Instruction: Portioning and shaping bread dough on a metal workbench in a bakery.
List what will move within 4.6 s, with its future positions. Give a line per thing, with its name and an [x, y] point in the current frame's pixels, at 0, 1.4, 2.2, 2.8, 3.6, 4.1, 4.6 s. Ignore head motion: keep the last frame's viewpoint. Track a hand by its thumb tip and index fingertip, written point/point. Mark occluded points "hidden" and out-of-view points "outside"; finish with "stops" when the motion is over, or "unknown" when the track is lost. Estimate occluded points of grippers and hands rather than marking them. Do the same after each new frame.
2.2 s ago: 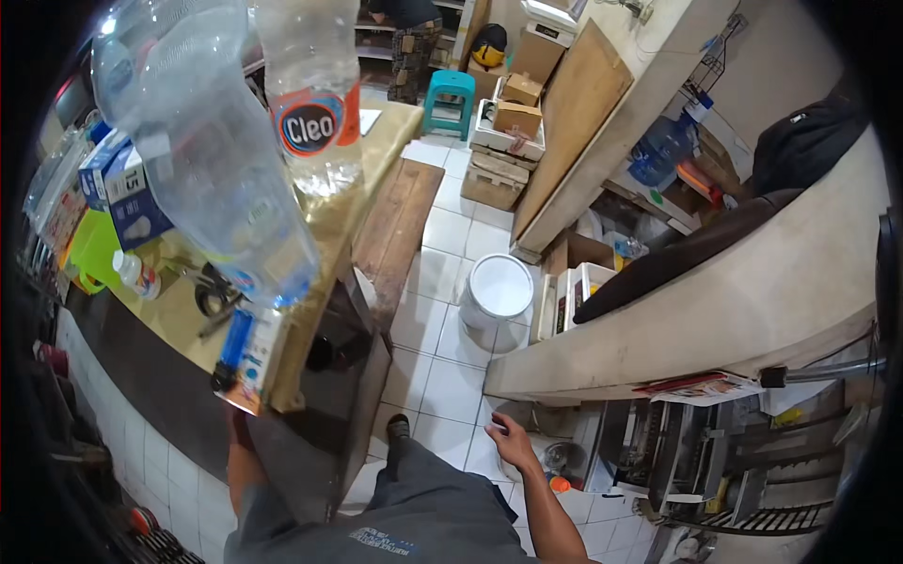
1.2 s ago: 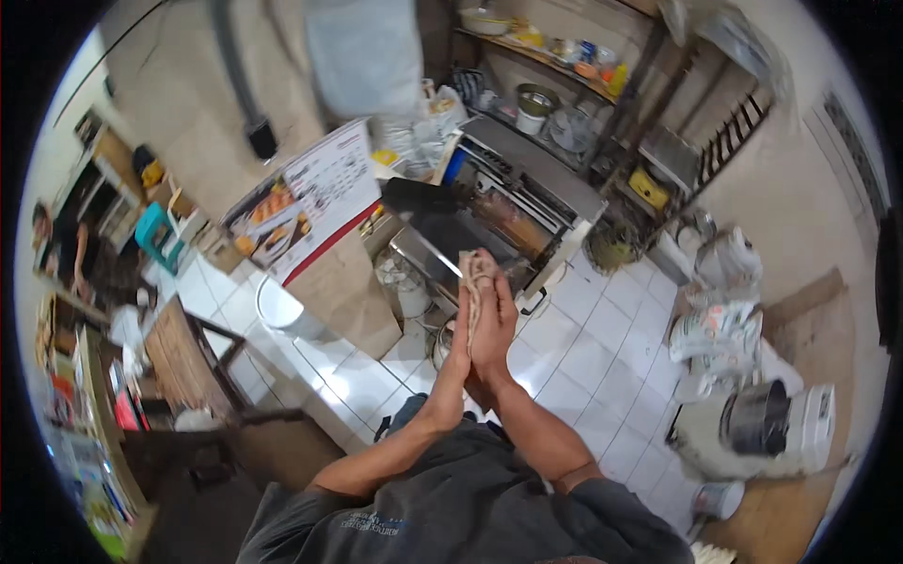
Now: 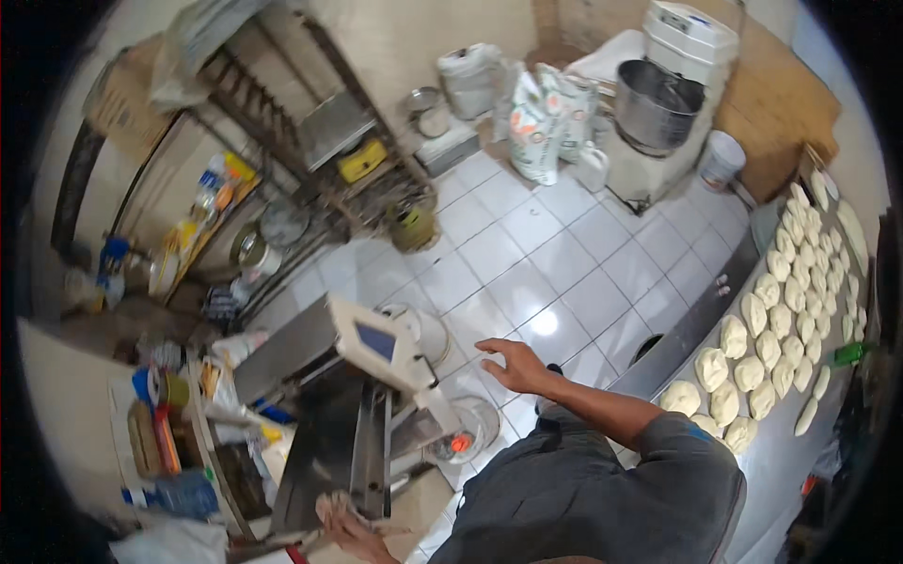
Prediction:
metal dough scraper with black handle: hidden [803, 194] [803, 194] [802, 193] [820, 186] [820, 190] [815, 195]
elongated piece of dough: hidden [818, 186] [818, 186] [818, 186] [810, 195] [806, 210] [800, 216]
left hand: [344, 512]/[328, 503] [638, 128]/[640, 123] [761, 138]/[766, 138] [797, 160]/[803, 164] [805, 188]/[818, 198] [803, 183]/[813, 194] [816, 189]/[830, 196]
right hand: [483, 369]/[474, 350] [674, 156]/[676, 152] [790, 176]/[794, 174] [799, 197]/[800, 196] [820, 188]/[825, 201] [816, 189]/[823, 201] [814, 197]/[818, 212]

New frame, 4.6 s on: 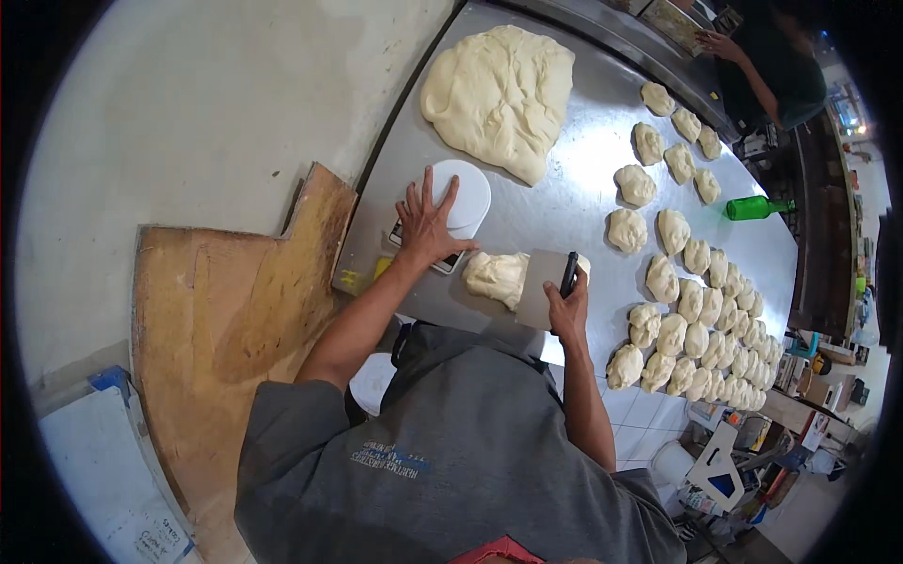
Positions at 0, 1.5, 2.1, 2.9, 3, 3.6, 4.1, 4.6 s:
metal dough scraper with black handle: [549, 286] [619, 310] [598, 302] [567, 269] [567, 268] [565, 269] [572, 276] [557, 259]
white digital kitchen scale: [447, 214] [469, 224] stops
elongated piece of dough: [519, 276] [519, 276] [559, 278] [607, 288] stops
left hand: [471, 243]/[455, 177] [522, 291]/[525, 253] [547, 296]/[549, 240] [503, 270]/[491, 232] [465, 255]/[447, 219] [455, 253]/[416, 214] [536, 304]/[550, 260] [538, 288]/[543, 257]
right hand: [551, 286]/[570, 264] [625, 305]/[626, 295] [601, 304]/[611, 291] [563, 283]/[578, 268] [564, 283]/[580, 267] [563, 286]/[578, 270] [570, 285]/[583, 269] [554, 266]/[567, 253]

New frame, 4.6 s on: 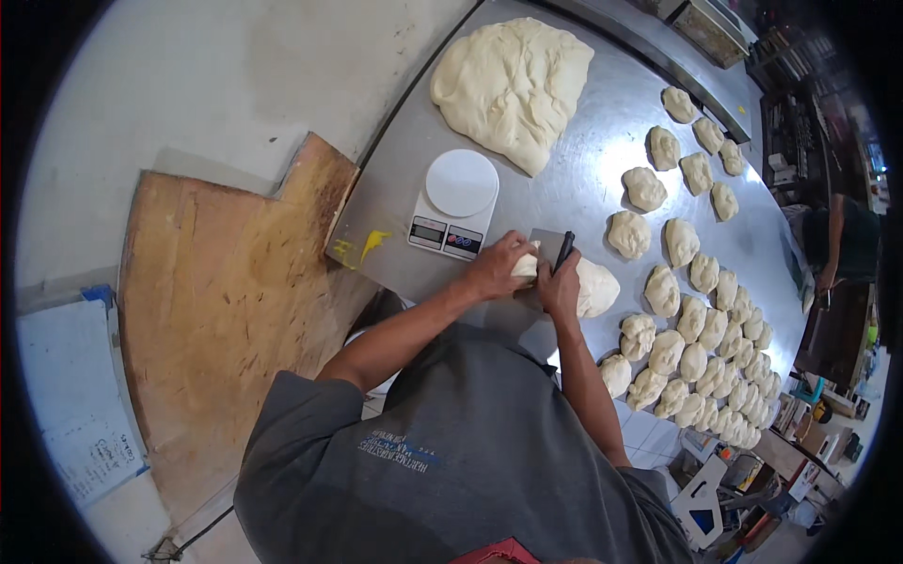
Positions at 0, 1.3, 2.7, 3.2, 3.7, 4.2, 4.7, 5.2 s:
metal dough scraper with black handle: [552, 254] [563, 283] [592, 289] [596, 294] [595, 295] [563, 285] [538, 255] [511, 224]
elongated piece of dough: [593, 288] [593, 288] [593, 288] [593, 288] [567, 281] [585, 287] [582, 295] [582, 295]
rounded dough portion: [519, 266] [499, 272] [483, 210] [468, 177] [458, 184] stops
left hand: [528, 280]/[536, 249] [445, 230]/[408, 183] [499, 218]/[491, 183] [481, 193]/[484, 162] [554, 269]/[566, 247] [531, 276]/[533, 270] [483, 198]/[492, 188] [486, 201]/[488, 193]
right hand: [549, 261]/[564, 249] [573, 274]/[572, 266] [600, 286]/[591, 279] [605, 291]/[596, 286] [605, 293]/[599, 288] [566, 286]/[577, 271] [538, 255]/[555, 235] [504, 222]/[522, 210]

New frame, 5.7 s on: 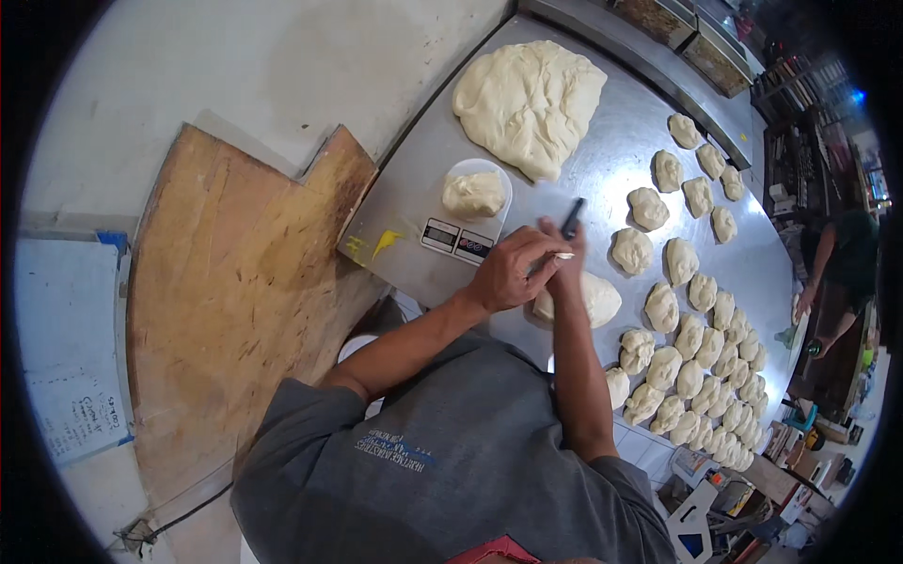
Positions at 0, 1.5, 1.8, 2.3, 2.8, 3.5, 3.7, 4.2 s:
metal dough scraper with black handle: [553, 226] [522, 217] [611, 244] [609, 304] [528, 245] [615, 248] [625, 285] [596, 299]
elongated piece of dough: [590, 299] [590, 299] [566, 302] [568, 291] [577, 300] [577, 300] [571, 294] [565, 297]
left hand: [551, 263]/[563, 252] [519, 236]/[524, 230] [558, 282]/[566, 271] [543, 298]/[551, 288] [492, 212]/[494, 204] [558, 282]/[566, 275] [551, 302]/[563, 294] [507, 228]/[504, 189]
right hand: [546, 225]/[555, 219] [512, 231]/[525, 219] [607, 243]/[618, 241] [613, 301]/[621, 299] [528, 243]/[544, 229] [613, 249]/[623, 247] [630, 282]/[638, 281] [600, 298]/[610, 295]

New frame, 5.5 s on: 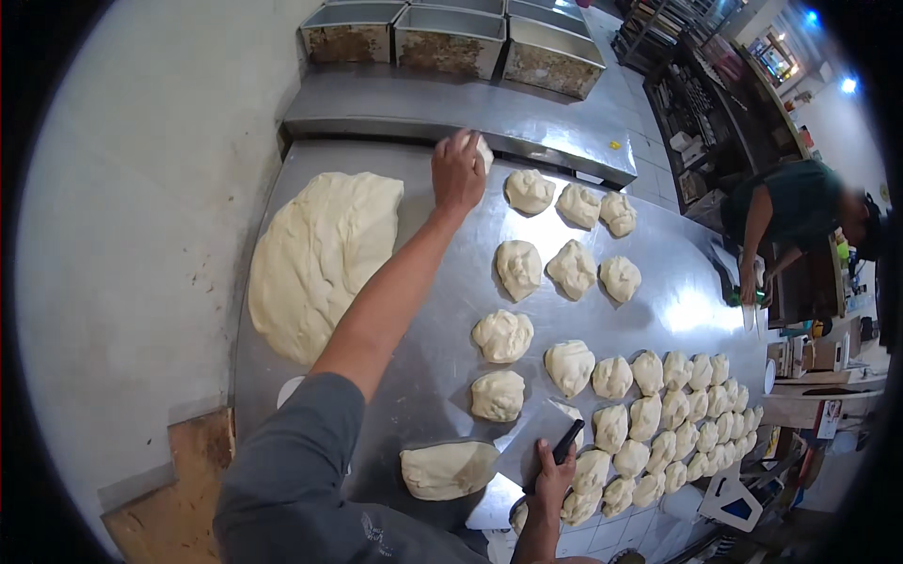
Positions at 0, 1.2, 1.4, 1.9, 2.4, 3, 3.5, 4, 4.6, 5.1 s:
metal dough scraper with black handle: [543, 444] [454, 439] [459, 438] [447, 435] [471, 447] [484, 469] [442, 461] [448, 449] [472, 467] [463, 468]
elongated piece of dough: [449, 470] outside outside outside outside [429, 506] [475, 459] [475, 459] [443, 458] [457, 474]
rounded dough portion: [476, 154] [470, 186] stops
rounded dough portion: hidden hidden [428, 463] [351, 450] [322, 395] stops
left hand: [484, 165]/[480, 145] [434, 475]/[433, 447] [424, 475]/[425, 452] [348, 456]/[350, 436] [344, 410]/[328, 379] [448, 477]/[443, 467] [430, 474]/[429, 468] [312, 418]/[305, 403] [443, 466]/[444, 455] [383, 446]/[363, 426]
right hand: [542, 442]/[554, 431] [455, 458]/[471, 433] [459, 457]/[474, 429] [447, 447]/[463, 420] [470, 450]/[475, 435] [482, 473]/[495, 447] [443, 475]/[453, 447] [447, 462]/[460, 436] [469, 473]/[484, 450] [459, 473]/[474, 445]

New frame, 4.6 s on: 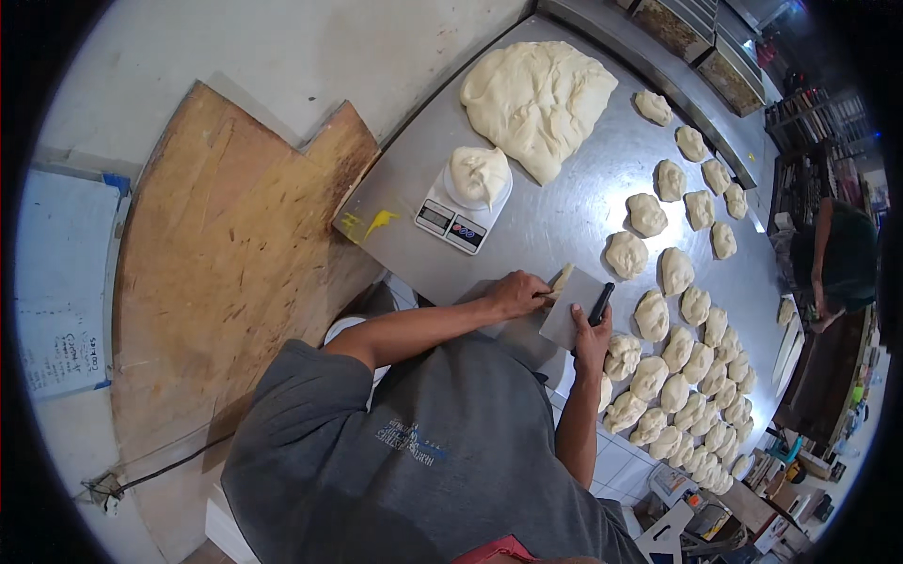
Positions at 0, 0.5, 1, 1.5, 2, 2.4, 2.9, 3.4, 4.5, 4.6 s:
metal dough scraper with black handle: [577, 307] [568, 305] [567, 305] [596, 298] [616, 324] [621, 326] [613, 303] [578, 292] [567, 291] [563, 281]
elongated piece of dough: [564, 281] [587, 286] [587, 286] [587, 286] [587, 286] [592, 295] [590, 297] [522, 191] [487, 178] [487, 178]
rounded dough portion: [478, 175] [478, 175] [473, 163] [606, 120] [637, 145] stops
left hand: [544, 301]/[548, 292] [517, 245]/[522, 210] [487, 166]/[473, 148] [612, 112]/[616, 87] [648, 157]/[646, 135] [561, 328]/[592, 294] [573, 322]/[600, 286] [525, 208]/[533, 173] [466, 204]/[454, 176] [492, 199]/[486, 165]
right hand: [577, 307]/[591, 298] [566, 306]/[586, 289] [567, 307]/[588, 291] [593, 298]/[607, 292] [616, 323]/[627, 324] [620, 329]/[639, 320] [605, 312]/[624, 300] [588, 292]/[588, 286] [574, 286]/[577, 279] [567, 278]/[571, 269]

